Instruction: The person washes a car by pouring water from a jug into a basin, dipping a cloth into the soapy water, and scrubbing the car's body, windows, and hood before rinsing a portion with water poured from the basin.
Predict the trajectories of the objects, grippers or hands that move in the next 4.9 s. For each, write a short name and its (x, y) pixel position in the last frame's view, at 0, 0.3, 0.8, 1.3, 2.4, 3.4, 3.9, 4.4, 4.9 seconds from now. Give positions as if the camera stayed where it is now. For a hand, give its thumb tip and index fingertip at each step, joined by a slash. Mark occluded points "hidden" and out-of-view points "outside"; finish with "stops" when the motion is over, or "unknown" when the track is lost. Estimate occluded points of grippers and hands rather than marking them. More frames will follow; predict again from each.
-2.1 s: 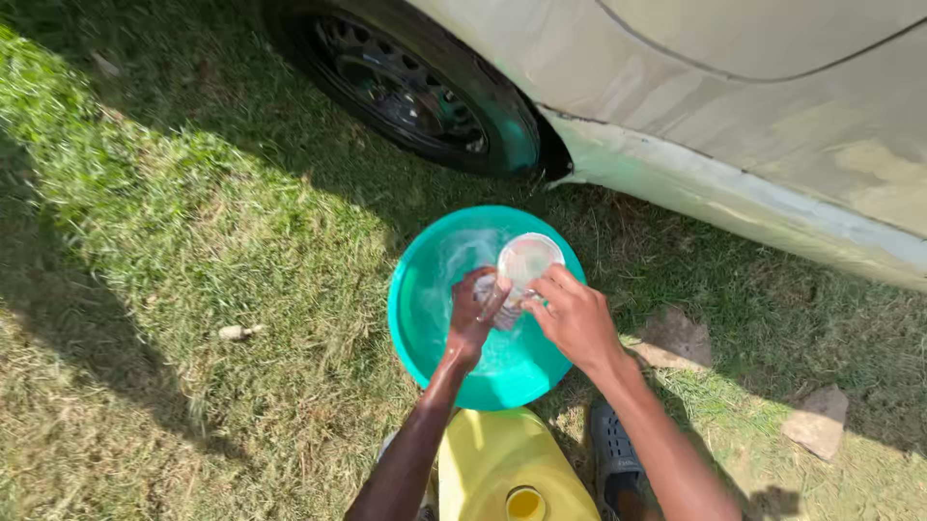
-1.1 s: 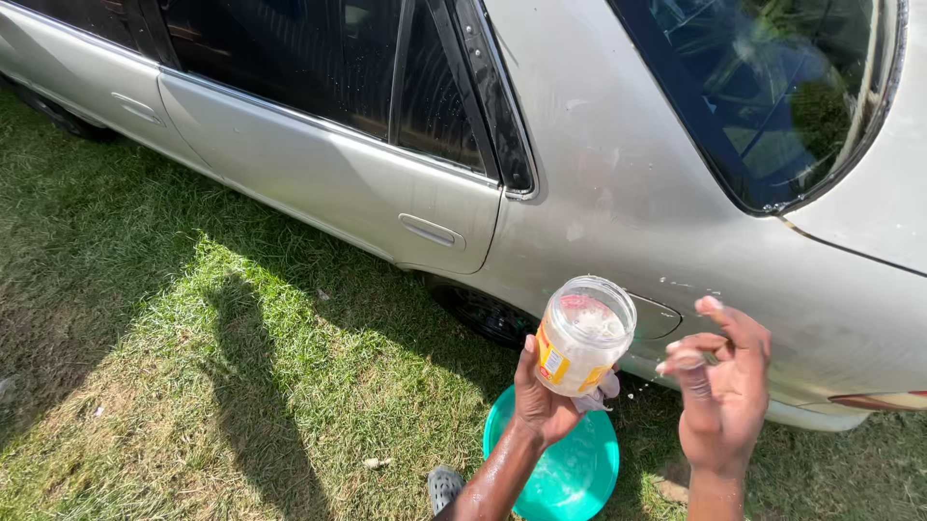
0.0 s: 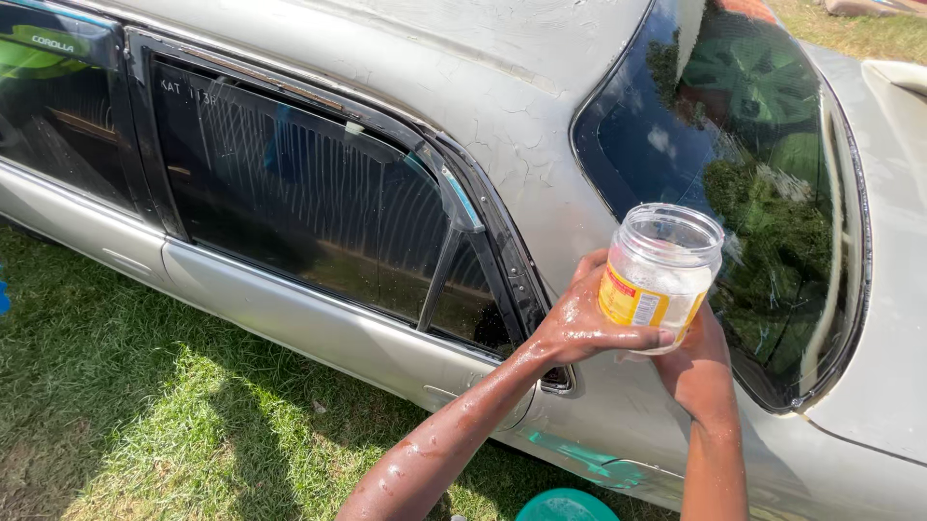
clear plastic jar with yellow label: (659, 279) (632, 104) outside outside outside (364, 63) (312, 195) (263, 284) (243, 314)
white wash cloth: (657, 309) (651, 218) (549, 45) outside outside (553, 148) (576, 257) (499, 319) (433, 252)
left hand: (668, 347)/(666, 280) (621, 179)/(615, 140) outside outside outside (393, 116)/(359, 66) (342, 266)/(336, 228) (296, 338)/(290, 304) (279, 351)/(258, 318)
right hand: (632, 327)/(652, 285) (691, 205)/(699, 183) (506, 50)/(539, 4) outside (361, 30)/(349, 21) (523, 172)/(533, 134) (525, 270)/(542, 245) (466, 321)/(466, 302) (393, 278)/(404, 240)

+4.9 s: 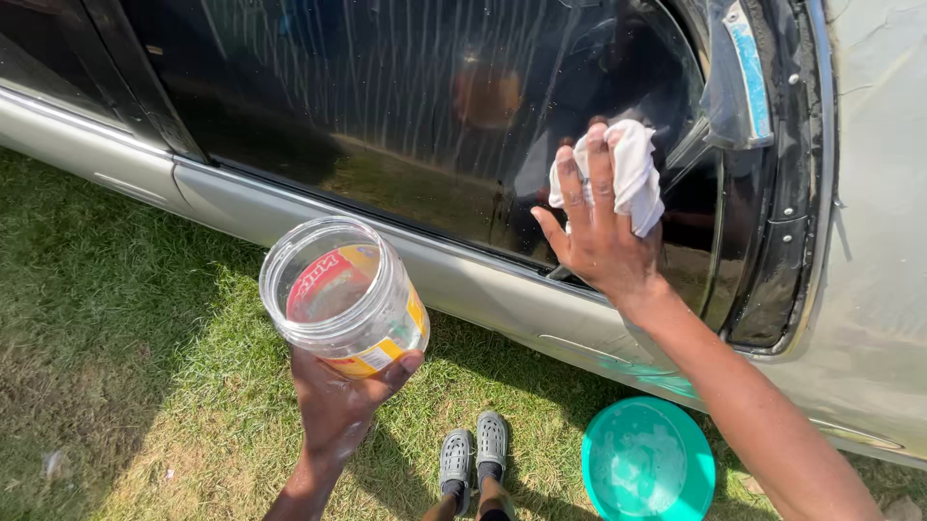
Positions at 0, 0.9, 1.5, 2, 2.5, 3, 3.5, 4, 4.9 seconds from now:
clear plastic jar with yellow label: (345, 300) (180, 249) (163, 245) (185, 157) (187, 165) (266, 212) (318, 278) (212, 190) (20, 117)
white wash cloth: (616, 174) outside (304, 163) (321, 12) (538, 78) (415, 194) (524, 217) (255, 44) outside
left hand: (415, 359)/(362, 298) (241, 295)/(210, 229) (204, 290)/(178, 222) (221, 202)/(157, 159) (223, 207)/(146, 157) (308, 259)/(231, 208) (347, 317)/(278, 271) (251, 226)/(178, 203) (63, 146)/outside
right hand: (537, 213)/(567, 154) outside (290, 192)/(263, 161) (260, 77)/(275, 12) (485, 99)/(567, 54) (423, 237)/(402, 205) (490, 277)/(473, 245) (247, 122)/(216, 50) (78, 62)/(25, 9)

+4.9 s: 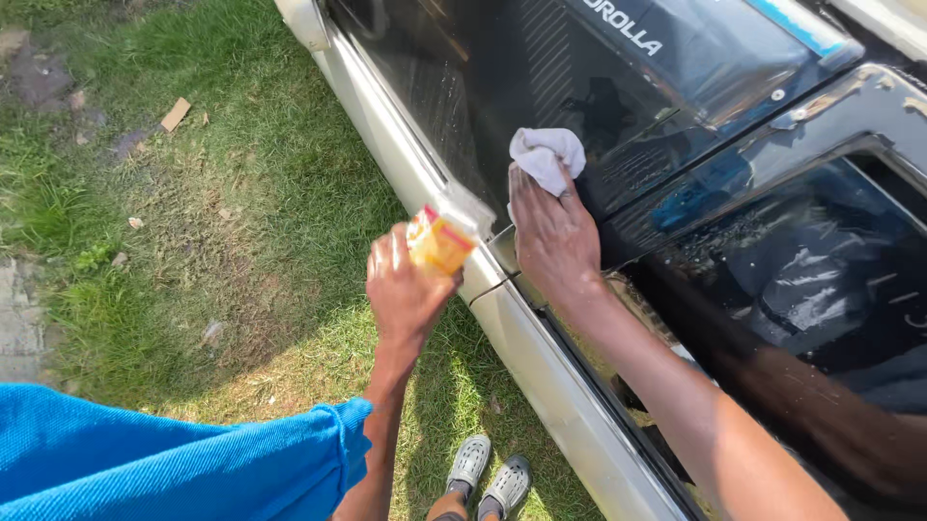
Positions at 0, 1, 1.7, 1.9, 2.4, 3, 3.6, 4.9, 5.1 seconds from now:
clear plastic jar with yellow label: (448, 232) (327, 121) (313, 54) outside (240, 69) (248, 60) outside stops
white wash cloth: (546, 156) (354, 18) (379, 36) outside outside (340, 30) (322, 1) (337, 36) (332, 36)
left hand: (457, 266)/(408, 224) (353, 143)/(319, 123) (311, 87)/(276, 26) (294, 40)/outside (263, 90)/(232, 71) (271, 80)/(243, 65) (281, 16)/outside stops
right hand: (521, 214)/(520, 164) (356, 61)/(363, 26) (373, 75)/(366, 43) (335, 5)/outside (359, 39)/(345, 4) (333, 23)/(343, 11) outside outside outside

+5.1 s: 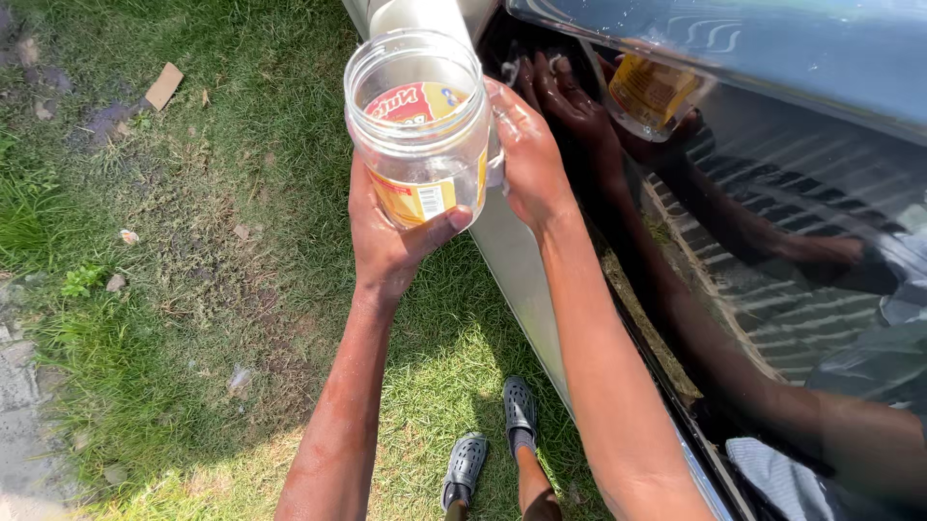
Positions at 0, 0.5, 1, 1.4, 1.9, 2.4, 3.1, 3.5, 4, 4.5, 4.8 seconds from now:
clear plastic jar with yellow label: (419, 130) (385, 223) (452, 353) (455, 382) (422, 395) (421, 409) outside (433, 414) (365, 357) (403, 383) (417, 445)
white wash cloth: (495, 162) (676, 354) (572, 167) (672, 423) (575, 343) (559, 351) (610, 496) (641, 425) (512, 260) (485, 192) (534, 312)
left hand: (468, 213)/(404, 117) (434, 299)/(364, 218) (479, 431)/(423, 336) (478, 438)/(419, 366) (444, 436)/(391, 381) (444, 455)/(390, 399) outside/(506, 500) (456, 486)/(411, 402) (398, 408)/(342, 354) (420, 426)/(366, 370) (432, 491)/(382, 430)
right hand: (487, 98)/(464, 83) (674, 375)/(700, 357) (578, 184)/(590, 170) (664, 461)/(645, 420) (568, 383)/(543, 348) (542, 378)/(530, 351) (623, 473)/(591, 440) (634, 462)/(616, 432) (511, 288)/(494, 265) (470, 228)/(456, 197) (525, 337)/(518, 311)

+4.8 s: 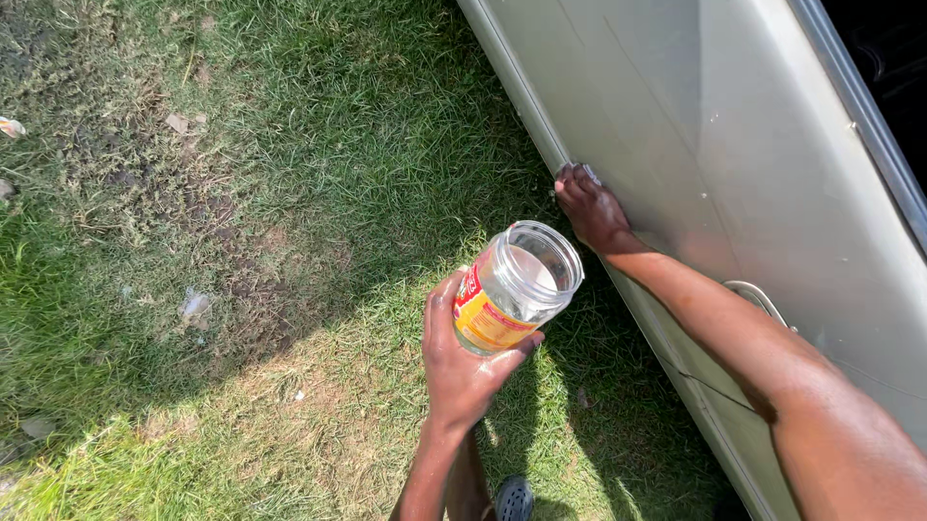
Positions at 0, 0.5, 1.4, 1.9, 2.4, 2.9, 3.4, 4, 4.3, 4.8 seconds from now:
clear plastic jar with yellow label: (514, 288) (571, 378) (632, 427) (645, 320) (621, 220) (543, 96) outside outside outside outside
white wash cloth: (582, 177) (687, 332) (754, 300) (885, 198) outside outside outside hidden outside outside
left hand: (538, 342)/(464, 273) (592, 429)/(524, 360) (647, 480)/(585, 400) (660, 386)/(591, 291) (653, 297)/(564, 170) (598, 220)/(446, 31) outside outside outside outside
right hand: (570, 209)/(562, 177) (687, 378)/(678, 347) (746, 318)/(737, 284) (859, 214)/(900, 157) outside outside outside unknown

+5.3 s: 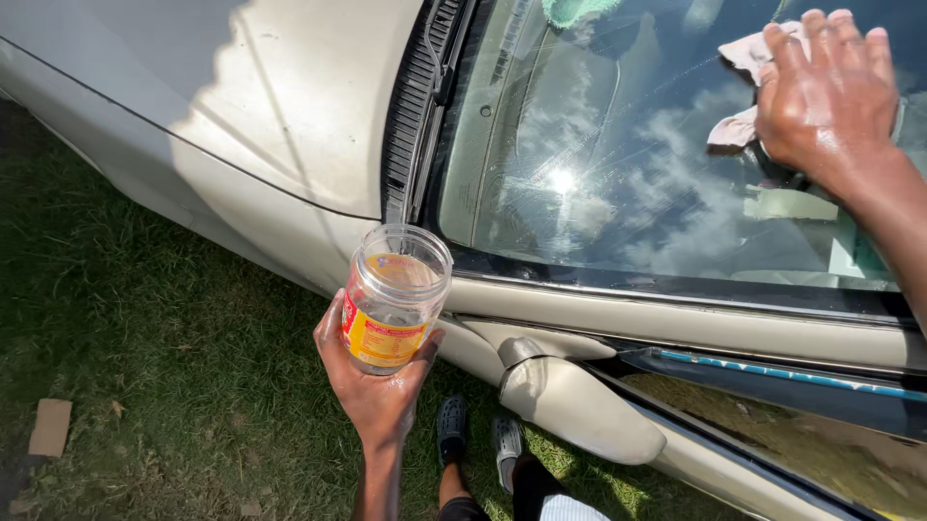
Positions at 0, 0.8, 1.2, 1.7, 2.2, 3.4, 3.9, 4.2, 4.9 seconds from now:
clear plastic jar with yellow label: (394, 298) (410, 314) (403, 350) (439, 318) (541, 304) outside outside outside outside
white wash cloth: (760, 75) (712, 100) (447, 223) (451, 194) outside outside (635, 308) (592, 352) outside
left hand: (440, 335)/(349, 294) (452, 359)/(366, 309) (442, 383)/(357, 342) (473, 361)/(394, 312) (576, 363)/(496, 286) outside/(468, 514) outside outside outside
right hand: (738, 93)/(740, 51) (706, 66)/(758, 41) (439, 212)/(431, 174) (458, 217)/(453, 175) outside outside (647, 316)/(650, 288) (586, 365)/(586, 347) outside

